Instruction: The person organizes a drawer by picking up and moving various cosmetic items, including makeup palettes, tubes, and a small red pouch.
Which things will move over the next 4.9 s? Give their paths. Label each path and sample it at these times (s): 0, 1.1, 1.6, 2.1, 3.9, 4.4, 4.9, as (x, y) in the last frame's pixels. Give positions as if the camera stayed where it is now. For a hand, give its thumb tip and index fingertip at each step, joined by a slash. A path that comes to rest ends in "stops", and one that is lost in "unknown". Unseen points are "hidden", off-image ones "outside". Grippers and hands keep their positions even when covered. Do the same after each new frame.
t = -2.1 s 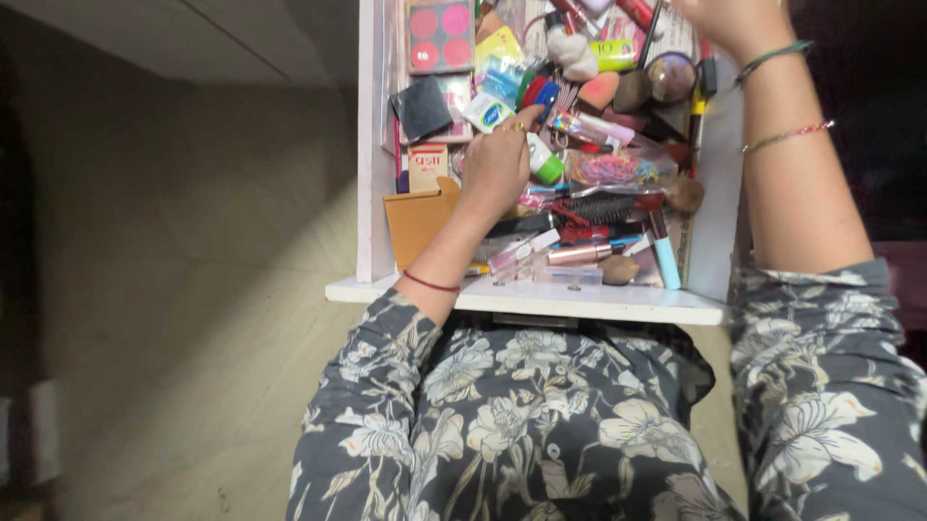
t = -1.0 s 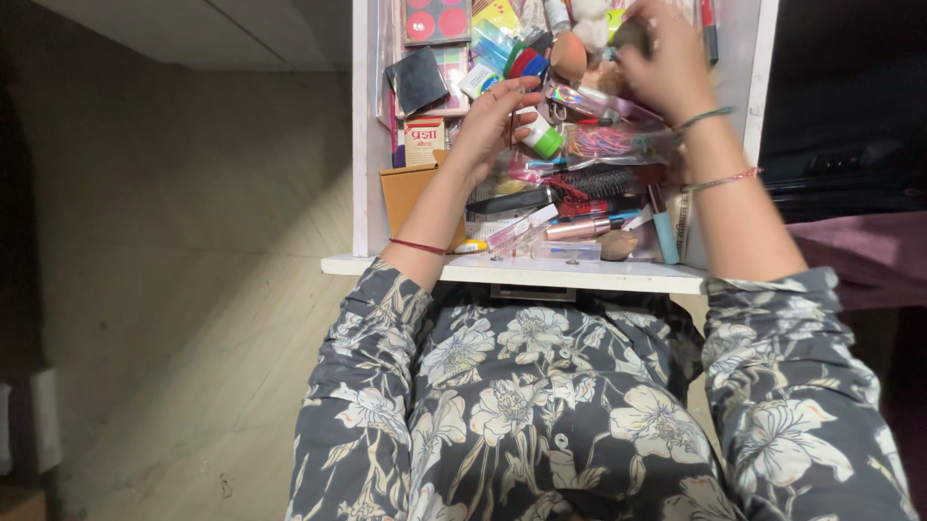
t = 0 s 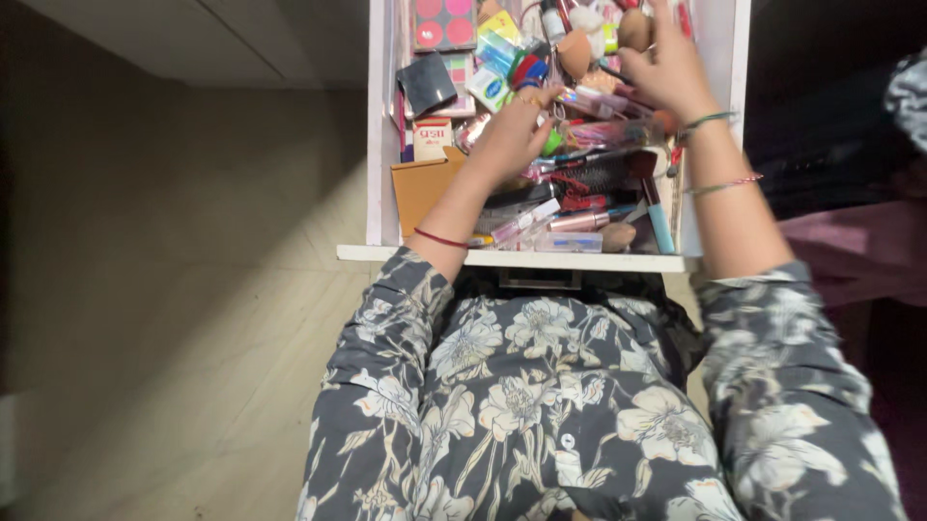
slim clear and silver tube: hidden (602, 87) (602, 92) (601, 96) (612, 126) hidden hidden
left hand: (550, 121)/(558, 90) (576, 126)/(588, 119) (576, 133)/(588, 126) (569, 133)/(584, 105) (556, 106)/(567, 71) (552, 105)/(571, 78) (541, 92)/(548, 48)

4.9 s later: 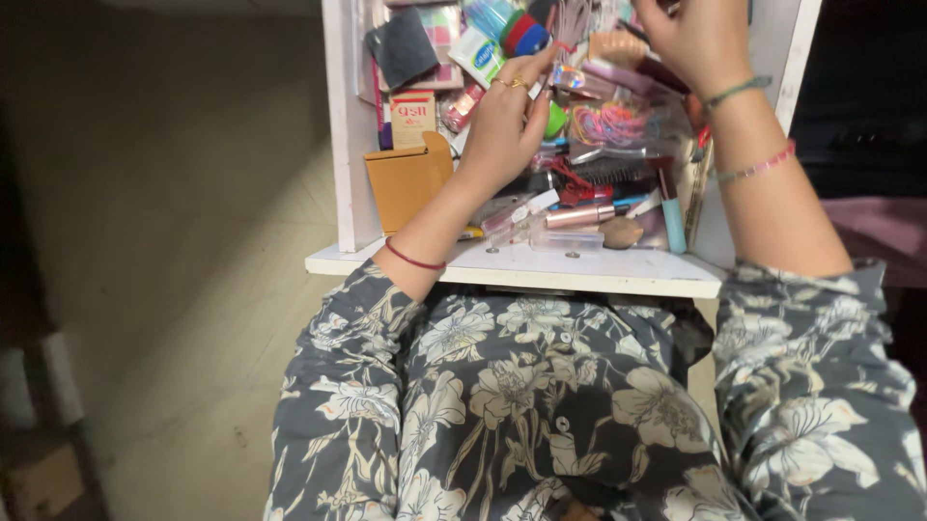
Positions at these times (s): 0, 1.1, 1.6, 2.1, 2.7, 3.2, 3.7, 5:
black eyeliner pencil: hidden outside (555, 22) (601, 15) (570, 31) (575, 28) (579, 20) (586, 24)
black eyeliner cap: hidden hidden hidden (517, 4) (495, 21) stops
left hand: (542, 98)/(551, 46) (548, 40)/(563, 11) (518, 8)/(528, 8) (526, 16)/(549, 10) (545, 29)/(538, 18) (547, 33)/(545, 15) stops
right hand: (647, 5)/outside (620, 20)/outside (568, 56)/(565, 37) (603, 31)/(590, 12) (577, 50)/(569, 42) (585, 52)/(578, 47) (594, 33)/(579, 50) (600, 22)/(587, 38)

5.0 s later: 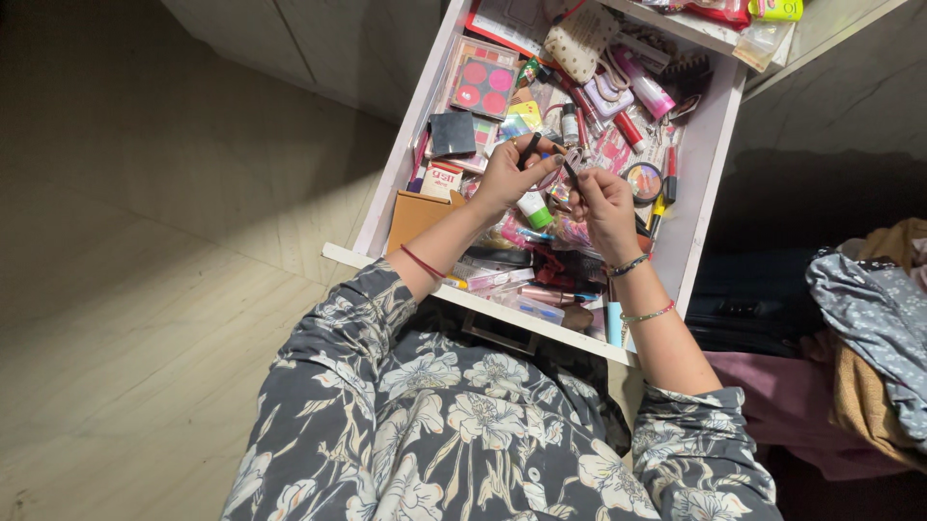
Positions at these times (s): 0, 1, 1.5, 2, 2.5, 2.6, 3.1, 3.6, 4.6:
black eyeliner pencil: (572, 177) (572, 169) (567, 169) (570, 179) (566, 177) (563, 172) (559, 183) (557, 174) (540, 183)
left hand: (559, 162)/(559, 157) (559, 161)/(563, 153) (553, 155)/(556, 147) (552, 158)/(555, 148) (550, 161)/(553, 152) (548, 161)/(552, 152) (544, 168)/(547, 161) (544, 165)/(547, 159) (506, 132)/(520, 120)
right hand: (584, 174)/(573, 182) (583, 176)/(581, 171) (579, 177)/(578, 170) (580, 175)/(565, 185) (576, 177)/(572, 176) (573, 180)/(572, 176) (574, 180)/(558, 182) (569, 183)/(563, 178) (555, 194)/(560, 183)

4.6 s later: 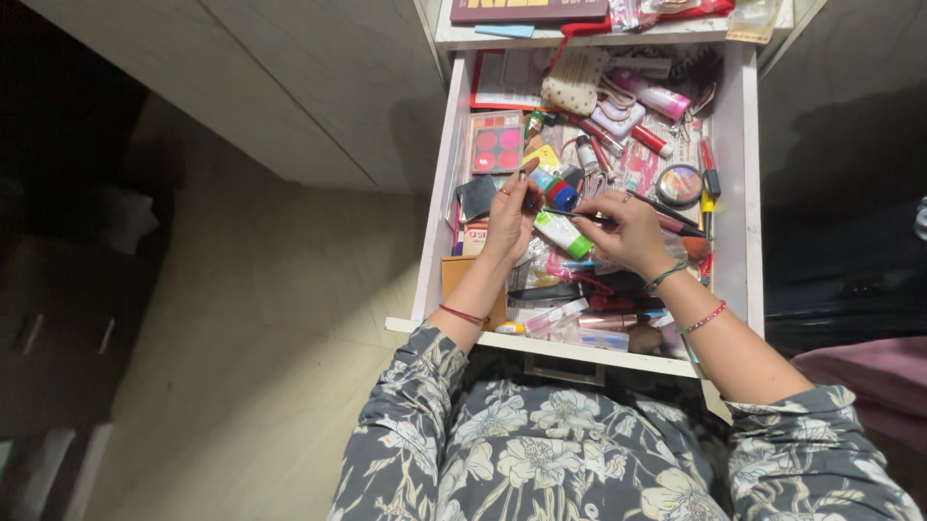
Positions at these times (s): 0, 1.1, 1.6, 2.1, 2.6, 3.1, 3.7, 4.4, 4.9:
black eyeliner pencil: (565, 214) (569, 199) (591, 209) (597, 216) (681, 164) (615, 201) (598, 220) (541, 239) (544, 213)
black makeup pencil: (666, 211) (666, 211) (666, 211) (666, 211) (666, 211) hidden hidden hidden (631, 199)
left hand: (522, 178)/(533, 163) (529, 180)/(536, 173) (567, 207)/(571, 208) (575, 211)/(573, 213) (560, 210)/(577, 185) (572, 207)/(572, 185) (579, 222)/(580, 213) (533, 192)/(536, 207) (555, 187)/(561, 185)
right hand: (577, 222)/(579, 210) (590, 210)/(594, 204) (616, 202)/(607, 197) (615, 204)/(613, 212) (712, 166)/(708, 170) (643, 199)/(644, 211) (629, 215)/(633, 224) (657, 224)/(662, 217) (649, 214)/(648, 206)

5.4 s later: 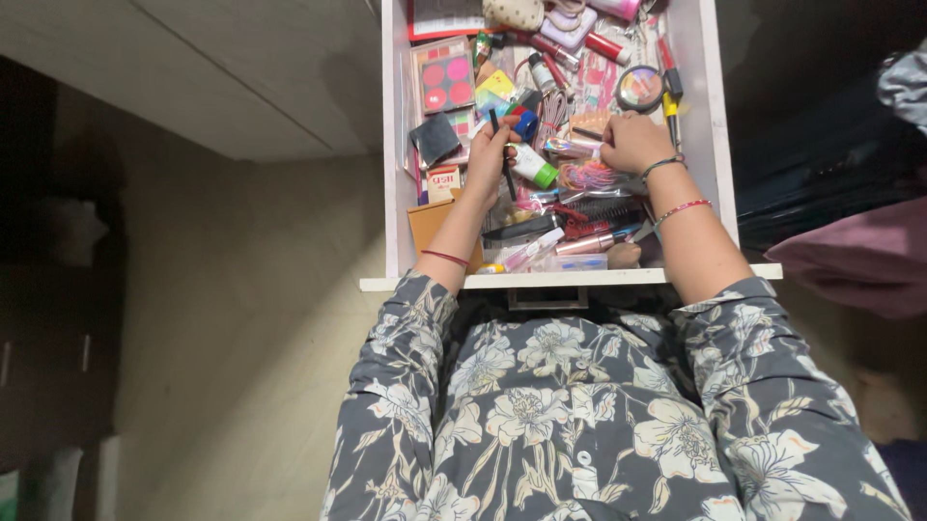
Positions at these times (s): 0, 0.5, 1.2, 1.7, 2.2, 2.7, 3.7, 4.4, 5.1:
black makeup pencil: (591, 135) (621, 95) (535, 138) (536, 130) (541, 131) (549, 139) (560, 154) (559, 148) (543, 137)
left hand: (506, 127)/(516, 121) (506, 128)/(514, 121) (525, 130)/(527, 124) (525, 129)/(528, 121) (523, 126)/(529, 118) (525, 129)/(533, 120) (531, 131)/(538, 124) (527, 131)/(535, 125) (525, 131)/(530, 125)
right hand: (605, 147)/(610, 141) (610, 125)/(620, 124) (546, 142)/(538, 140) (546, 143)/(543, 140) (548, 141)/(544, 140) (553, 134)/(545, 146) (550, 141)/(540, 148) (561, 129)/(549, 134) (553, 135)/(546, 128)

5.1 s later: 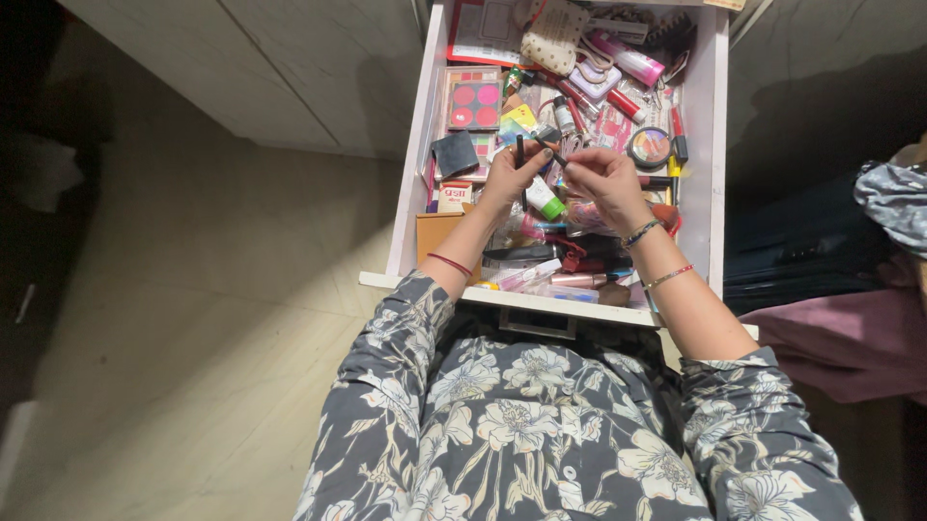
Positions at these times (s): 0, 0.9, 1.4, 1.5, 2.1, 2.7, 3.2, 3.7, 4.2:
black eyeliner pencil: (521, 165) (518, 174) (522, 178) (521, 178) (536, 189) (516, 198) hidden hidden hidden
black makeup pencil: (565, 164) (567, 183) (562, 193) (561, 193) (548, 200) hidden hidden hidden hidden
maroon lipstick tube: (653, 181) (653, 181) (653, 181) (653, 181) (653, 181) (645, 192) (559, 168) (458, 140) hidden
holographic lip gloss tube: hidden hidden hidden hidden hidden (588, 199) (588, 199) (596, 188) (607, 173)
left hand: (548, 155)/(553, 151) (544, 155)/(534, 159) (547, 160)/(540, 162) (545, 161)/(540, 162) (529, 154)/(552, 151) (523, 157)/(528, 156) (465, 135)/(470, 150) (473, 128)/(465, 125) (583, 206)/(583, 203)
right hand: (574, 163)/(568, 156) (567, 168)/(556, 157) (565, 173)/(559, 163) (562, 173)/(547, 177) (562, 177)/(573, 174) (663, 199)/(666, 196) (661, 190)/(663, 184) (599, 181)/(605, 179) (626, 141)/(618, 139)

